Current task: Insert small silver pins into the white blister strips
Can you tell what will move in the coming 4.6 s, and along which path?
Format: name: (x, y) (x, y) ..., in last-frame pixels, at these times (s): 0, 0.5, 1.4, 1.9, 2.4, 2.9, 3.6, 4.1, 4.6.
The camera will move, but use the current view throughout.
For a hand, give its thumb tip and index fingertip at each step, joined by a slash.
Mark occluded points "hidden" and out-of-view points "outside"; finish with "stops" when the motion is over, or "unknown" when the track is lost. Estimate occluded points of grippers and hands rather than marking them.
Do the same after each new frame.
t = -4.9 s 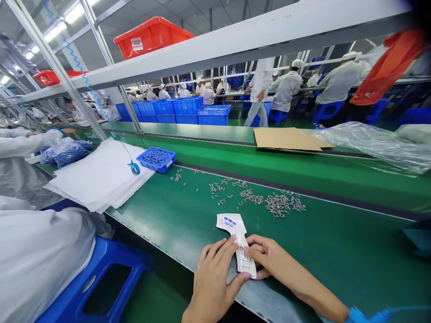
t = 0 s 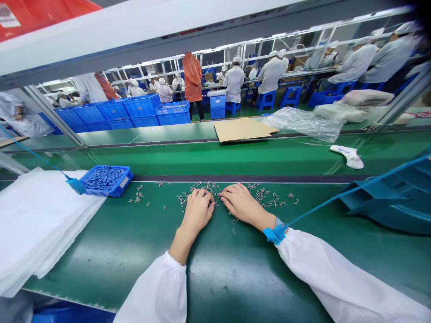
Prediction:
pile of small silver pins: (219, 194) (224, 199) (230, 200) stops
left hand: (213, 202)/(214, 201) (213, 200)/(215, 192) (238, 214)/(231, 194) (233, 261)/(224, 229) (215, 270)/(214, 247) (213, 264)/(216, 247) (255, 227)/(256, 221) (245, 228)/(244, 227) (246, 225)/(242, 225)
right hand: (223, 199)/(218, 198) (235, 207)/(230, 193) (248, 211)/(250, 191) unknown

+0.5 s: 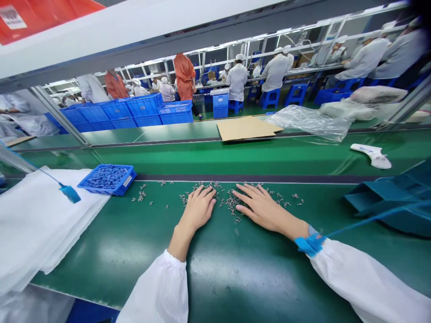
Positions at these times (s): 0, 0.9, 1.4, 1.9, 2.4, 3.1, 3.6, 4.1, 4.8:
pile of small silver pins: (226, 198) (232, 199) stops
left hand: (215, 199)/(217, 191) (241, 213)/(233, 193) (235, 261)/(226, 228) (217, 269)/(216, 246) (214, 263)/(217, 246) (257, 227)/(259, 221) (247, 227)/(246, 227) (249, 225)/(244, 224) (251, 221)/(250, 221)
right hand: (237, 206)/(232, 192) (251, 210)/(252, 191) unknown

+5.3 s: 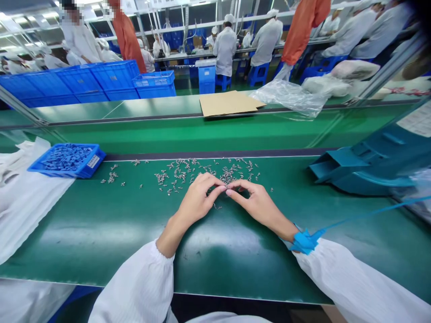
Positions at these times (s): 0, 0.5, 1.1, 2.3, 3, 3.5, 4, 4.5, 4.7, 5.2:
left hand: (225, 187)/(227, 189) (226, 188)/(228, 189) (229, 191)/(231, 192) (229, 188)/(230, 187) (229, 192)/(232, 185) (231, 189)/(233, 190) (227, 190)/(229, 192) (228, 189)/(233, 195) (231, 195)/(233, 200) (225, 211)/(227, 215)
right hand: (227, 191)/(225, 189) (230, 189)/(228, 193) (232, 193)/(232, 204) (231, 189)/(231, 203) (231, 190)/(234, 206) (232, 192)/(232, 202) (231, 195)/(229, 202) (266, 177)/(262, 182) outside outside

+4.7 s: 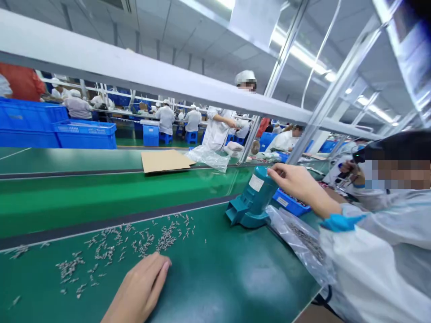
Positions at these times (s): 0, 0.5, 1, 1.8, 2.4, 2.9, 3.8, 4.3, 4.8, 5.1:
left hand: (168, 268)/(172, 273) (161, 295)/(165, 299) outside outside outside outside outside outside outside outside
right hand: (266, 173)/(269, 178) (258, 179)/(255, 179) (203, 249)/(203, 255) (193, 280)/(192, 276) outside outside outside (153, 290)/(155, 290) (151, 315)/outside outside

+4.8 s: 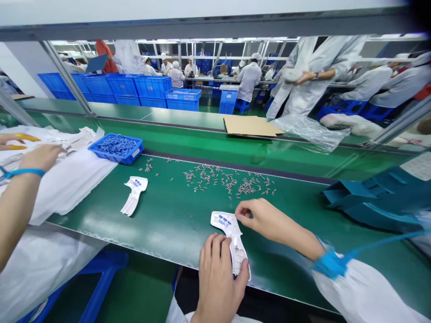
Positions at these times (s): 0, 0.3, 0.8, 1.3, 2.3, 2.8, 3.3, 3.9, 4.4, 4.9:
white curved plastic strip: (232, 237) (231, 237) (233, 236) (233, 233) (260, 155) (298, 154) stops
white curved plastic strip: (134, 194) (134, 194) (134, 194) (134, 194) (131, 193) (165, 206) (242, 240) (242, 238) (242, 238) (239, 235)
left hand: (237, 258)/(234, 240) (239, 258)/(235, 240) (239, 258)/(235, 240) (239, 257)/(234, 240) (157, 209)/(152, 197) (175, 230)/(178, 221) (244, 260)/(239, 234) (252, 267)/(241, 229) (251, 266)/(240, 228) (246, 260)/(235, 226)
right hand: (239, 215)/(237, 222) (242, 245)/(242, 252) (242, 244)/(241, 251) (242, 245)/(243, 251) (249, 163)/(253, 165) (250, 189)/(245, 189) (254, 215)/(251, 218) (244, 244)/(246, 250) (244, 246)/(247, 246) (242, 212)/(236, 212)

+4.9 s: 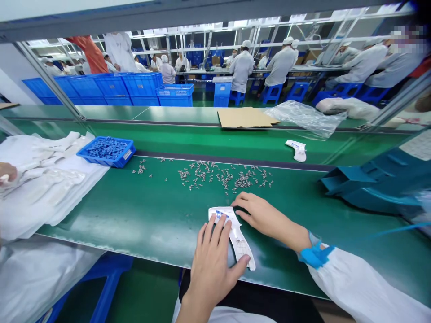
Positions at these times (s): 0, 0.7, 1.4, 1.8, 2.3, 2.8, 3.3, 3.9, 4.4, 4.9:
left hand: (245, 257)/(232, 223) (245, 256)/(233, 222) (245, 256)/(233, 222) (245, 255)/(235, 225) (248, 257)/(237, 225) (253, 260)/(240, 227) stops
right hand: (239, 207)/(233, 208) (243, 241)/(244, 247) (243, 238)/(246, 239) (244, 235)/(242, 238) (246, 235)/(250, 244) (247, 236)/(254, 246) (246, 237)/(256, 249) (247, 237)/(258, 248) (247, 237)/(250, 240) (241, 237)/(248, 234)

